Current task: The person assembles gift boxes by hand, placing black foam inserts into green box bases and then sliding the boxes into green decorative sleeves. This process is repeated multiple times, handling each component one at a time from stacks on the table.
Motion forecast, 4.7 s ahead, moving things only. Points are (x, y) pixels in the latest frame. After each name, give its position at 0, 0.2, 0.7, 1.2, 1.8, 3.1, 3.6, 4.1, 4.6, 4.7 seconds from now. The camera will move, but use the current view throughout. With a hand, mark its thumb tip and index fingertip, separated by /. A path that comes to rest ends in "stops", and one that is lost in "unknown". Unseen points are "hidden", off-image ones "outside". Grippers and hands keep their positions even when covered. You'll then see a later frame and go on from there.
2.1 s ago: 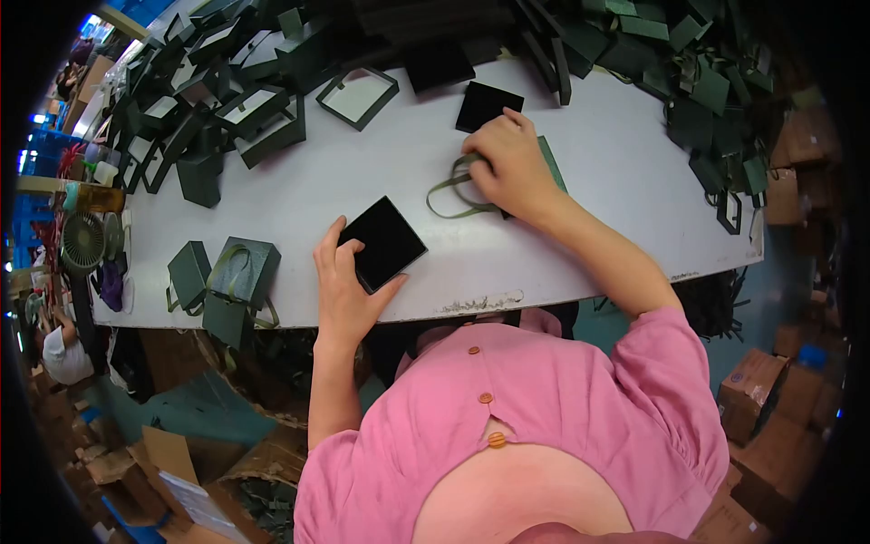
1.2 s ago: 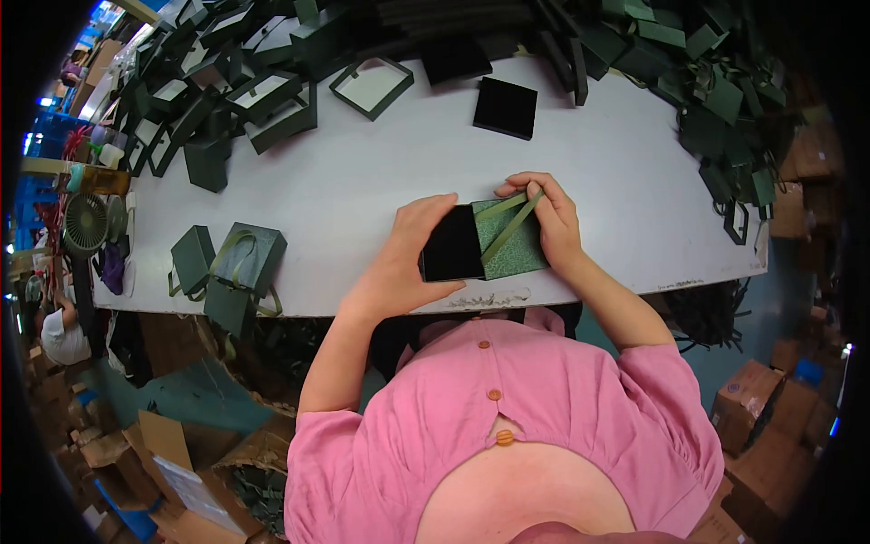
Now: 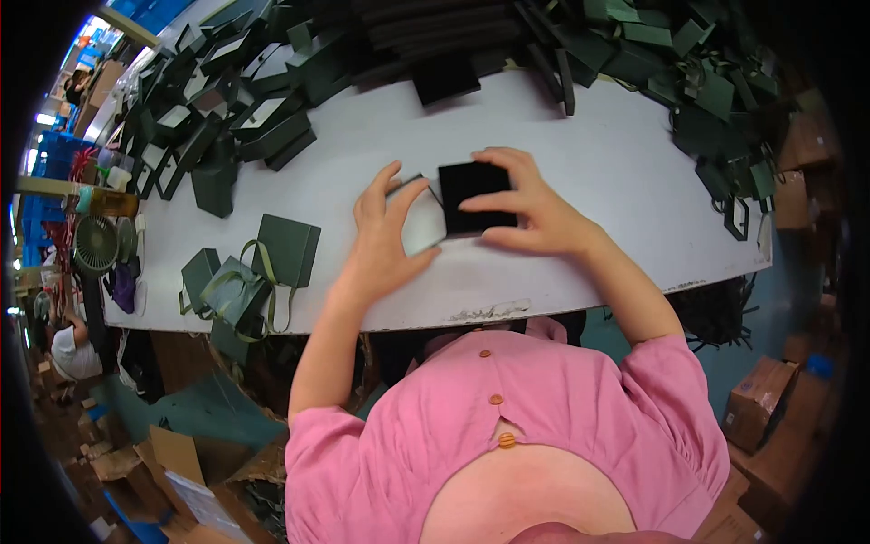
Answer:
black foam insert: (477, 197) (454, 245) (460, 239) (402, 244) (375, 257) hidden hidden hidden hidden hidden
green box base: (420, 218) (451, 249) (461, 242) (401, 247) (374, 260) hidden hidden hidden hidden hidden
green sleeve with ribbon handles: hidden hidden hidden (511, 241) (504, 243) (382, 195) (238, 356) hidden hidden hidden
left hand: (432, 251)/(425, 189) (465, 275)/(456, 197) (465, 278)/(470, 228) (418, 281)/(411, 250) (392, 291)/(360, 265) (276, 209)/(237, 182) (209, 371)/(204, 369) (170, 204)/(152, 200) (175, 113)/(157, 116) (190, 129)/(173, 126)
right hand: (491, 237)/(469, 209) (468, 279)/(439, 263) (576, 9)/outside (553, 253)/(536, 248) (489, 251)/(481, 234) (415, 217)/(375, 186) (277, 350)/(234, 344) (211, 105)/(184, 73) (247, 50)/(252, 25) (257, 52)/(250, 34)

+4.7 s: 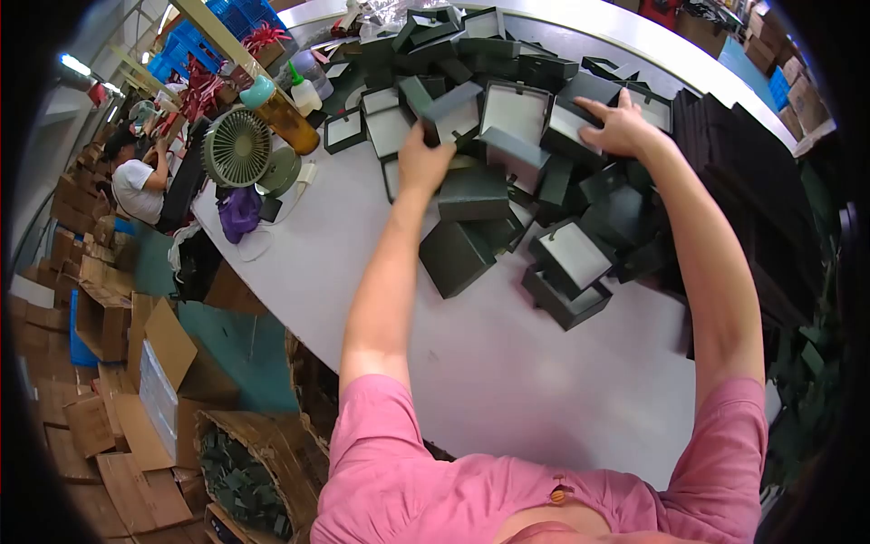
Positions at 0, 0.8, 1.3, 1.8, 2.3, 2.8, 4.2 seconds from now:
green box base: hidden hidden hidden hidden (638, 429) (638, 429) (604, 460)
black foam insert: hidden hidden hidden hidden hidden (697, 388) (672, 438)
green sleeve with ribbon handles: hidden hidden hidden (726, 441) (739, 486) stops
green box base: hidden (613, 448) (612, 420) (577, 330) (619, 357) (637, 359) (556, 343)
green box base with red mark: (758, 501) (758, 501) (757, 484) (754, 459) (744, 481) stops
left hand: (449, 140)/(427, 114) (464, 240)/(406, 221) (594, 486)/(627, 472) (589, 408)/(615, 393) (620, 438)/(645, 435) (636, 462)/(665, 464) (581, 491)/(629, 450)
right hand: (580, 135)/(574, 98) (662, 352)/(658, 332) (797, 460)/(800, 448) (731, 430)/(742, 421) (741, 349)/(770, 315) (712, 384)/(737, 354) (657, 462)/(670, 434)

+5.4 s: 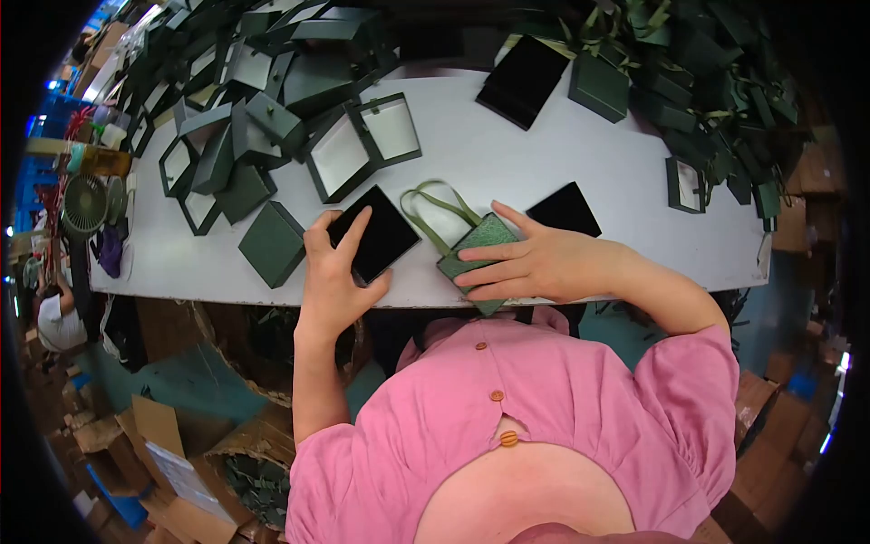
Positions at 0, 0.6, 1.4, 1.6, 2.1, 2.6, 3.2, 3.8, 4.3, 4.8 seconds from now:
green box base: (372, 235) (352, 251) (396, 302) hidden hidden hidden hidden hidden hidden hidden
black foam insert: (372, 233) (346, 250) hidden hidden hidden hidden hidden hidden hidden hidden
green sleeve with ribbon handles: (485, 262) (444, 253) (407, 305) (349, 327) hidden hidden hidden hidden hidden hidden
green box base: (273, 243) (273, 243) (273, 243) (273, 243) (277, 238) (411, 258) (445, 248) (407, 254) (397, 247) (379, 245)
black foam insert: (564, 215) (564, 215) (564, 215) (564, 215) (463, 203) (436, 239) (450, 243) (413, 246) (396, 240) (372, 242)
green sleeve with ribbon handles: (600, 87) (600, 87) (600, 87) (600, 87) (600, 87) (600, 87) (596, 82) (574, 109) (532, 255) (517, 252)
left hand: (382, 273)/(367, 209) (365, 280)/(321, 228) (434, 353)/(381, 249) (387, 366)/(351, 294) (280, 274)/(248, 232) (414, 295)/(390, 209) (442, 285)/(442, 227) (415, 289)/(421, 237) (406, 280)/(393, 229) (390, 275)/(353, 219)
right hand: (526, 290)/(482, 293) (470, 268)/(458, 248) (454, 345)/(424, 327) (456, 333)/(408, 295) (497, 239)/(477, 203) (474, 279)/(446, 255) (579, 97)/(598, 66) (569, 146)/(576, 93) (526, 213)/(537, 182) (524, 288)/(504, 277)

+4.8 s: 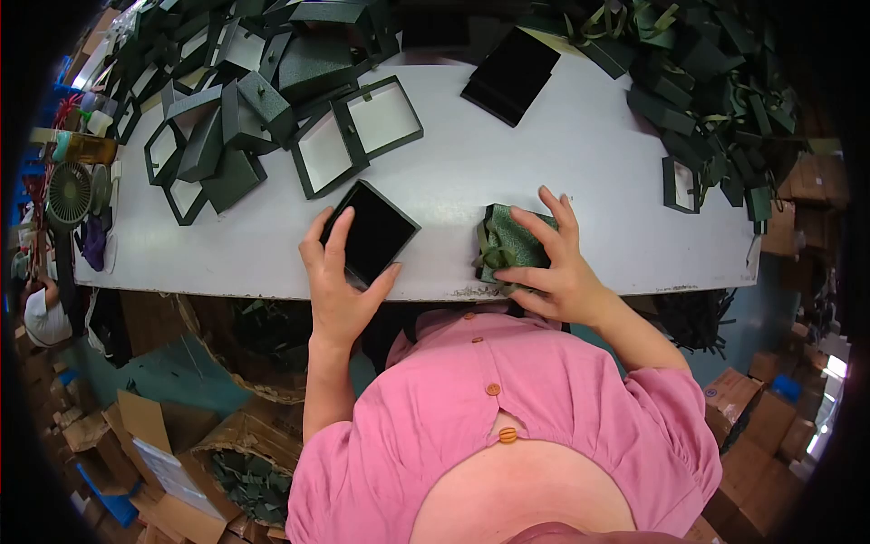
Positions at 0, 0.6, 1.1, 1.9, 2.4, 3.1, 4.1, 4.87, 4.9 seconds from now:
green box base: (371, 235) (384, 234) (416, 224) hidden hidden hidden hidden hidden hidden
black foam insert: (371, 234) (393, 228) (417, 223) hidden hidden hidden hidden hidden hidden
green sleeve with ribbon handles: (515, 246) (508, 244) (524, 251) (337, 259) (229, 265) stops
green box base: (328, 151) (328, 151) (328, 151) (328, 151) (334, 156) (456, 227) (410, 247) (388, 234) (387, 234)
black foam insert: hidden hidden hidden (509, 74) (505, 88) (454, 225) (409, 244) (387, 231) (386, 231)
green sleeve with ribbon handles: hidden hidden hidden hidden hidden hidden (537, 243) (536, 208) (534, 207)
left hand: (384, 267)/(348, 208) (313, 255)/(378, 192) (431, 272)/(400, 198) (351, 299)/(296, 225) (333, 205)/(326, 188) (438, 269)/(462, 237) (409, 285)/(393, 237) (399, 272)/(374, 227) (398, 273)/(373, 228)
right hand: (522, 282)/(503, 272) (505, 306)/(500, 291) (520, 313)/(535, 296) (488, 152)/(481, 91) (504, 119)/(506, 74) (543, 188)/(554, 133) (557, 239)/(530, 211) (483, 220)/(471, 191) (479, 219)/(467, 191)

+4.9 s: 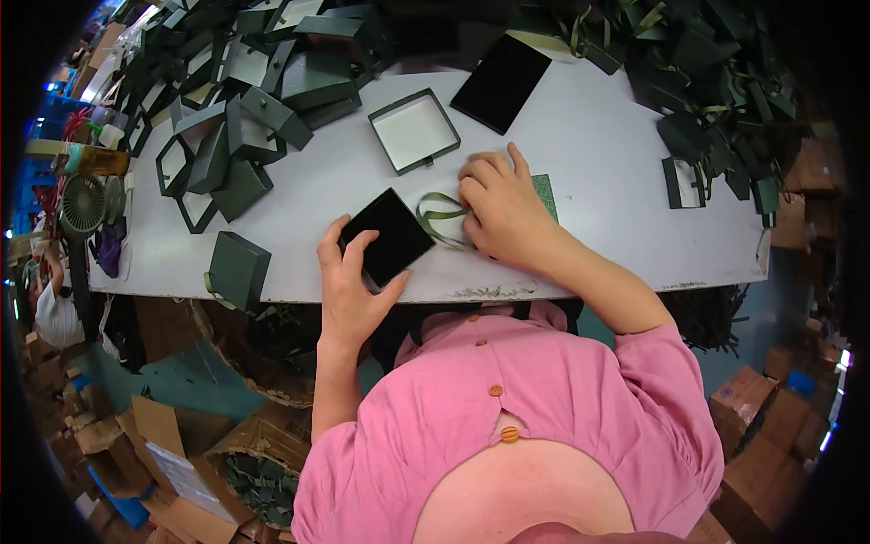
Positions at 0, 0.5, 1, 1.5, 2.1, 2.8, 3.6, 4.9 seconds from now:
green box base: (387, 238) (346, 208) (346, 208) (346, 208) (343, 191) (439, 229) hidden hidden
green box base: (415, 131) (415, 131) (415, 131) (415, 131) (415, 131) (415, 131) (415, 131) (381, 129)
black foam insert: (387, 235) (346, 205) (346, 205) (346, 205) (343, 190) (439, 226) hidden hidden
green sleeve with ribbon handles: (531, 207) (499, 215) (505, 210) (503, 209) (503, 214) (531, 244) (368, 238) (236, 292)
black foam insert: (489, 99) (489, 99) (489, 99) (489, 99) (489, 99) (489, 99) (491, 98) (471, 175)
black foam insert: (515, 63) (515, 63) (515, 63) (515, 63) (515, 63) (515, 63) (515, 63) (471, 116)
left hand: (400, 275)/(374, 232) (442, 198)/(449, 199) (478, 190)/(476, 185) (417, 326)/(425, 316) (328, 236)/(324, 214) (438, 280)/(427, 231) (382, 278)/(363, 212) (420, 160)/(370, 156)
right hand: (477, 221)/(465, 194) (491, 268)/(495, 157) (481, 256)/(510, 160) (484, 232)/(495, 166) (497, 191)/(483, 174) (525, 296)/(533, 250) (535, 135)/(499, 93) (495, 206)/(475, 157)

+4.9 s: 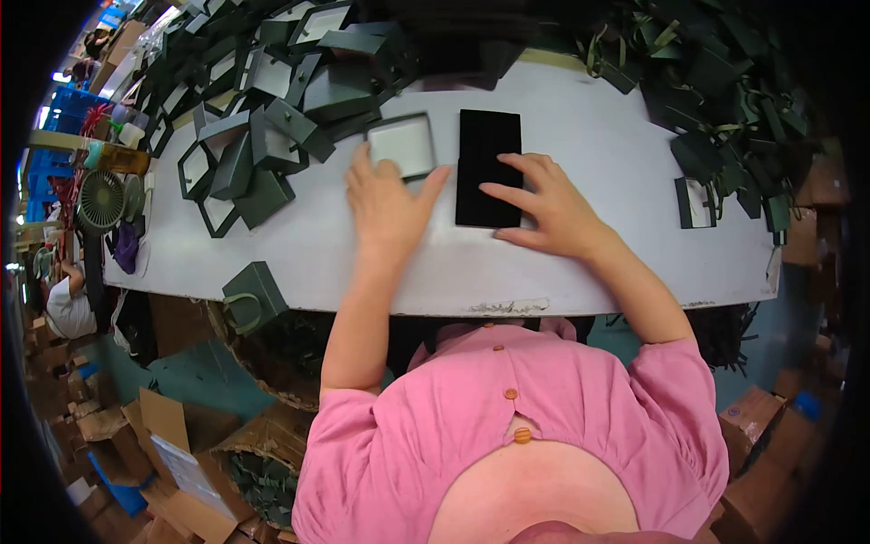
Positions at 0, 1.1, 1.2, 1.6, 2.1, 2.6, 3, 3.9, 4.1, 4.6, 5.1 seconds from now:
green box base: (402, 147) (485, 246) (469, 241) (388, 234) (355, 238) (419, 220) (442, 227) hidden hidden hidden hidden
black foam insert: (488, 193) (480, 244) (464, 239) (386, 232) (349, 236) (411, 219) (437, 225) hidden hidden hidden hidden
black foam insert: (489, 136) (510, 119) stops
green sleeve with ribbon handles: (696, 154) (673, 150) (629, 166) (511, 224) (499, 208) (502, 205) (498, 214) (358, 224) (292, 272) hidden hidden
green box base with red mark: (697, 203) (697, 203) (697, 203) (697, 203) (697, 203) (697, 203) (697, 203) (685, 193) (663, 190) (474, 233) (546, 211)
left hand: (439, 178)/(391, 172) (470, 285)/(471, 223) (458, 281)/(450, 222) (398, 269)/(364, 219) (364, 265)/(318, 221) (428, 257)/(376, 205) (442, 264)/(412, 202) (377, 258)/(352, 200) (321, 295)/(282, 246) (441, 284)/(418, 205) (428, 243)/(401, 180)
right hand: (510, 225)/(493, 177) (665, 153)/(675, 123) (658, 169)/(618, 151) (548, 254)/(554, 201) (433, 242)/(426, 231) (510, 193)/(493, 174) (508, 193)/(493, 181) (662, 189)/(695, 162) (657, 208)/(678, 164) (498, 209)/(483, 154) (575, 198)/(574, 173)

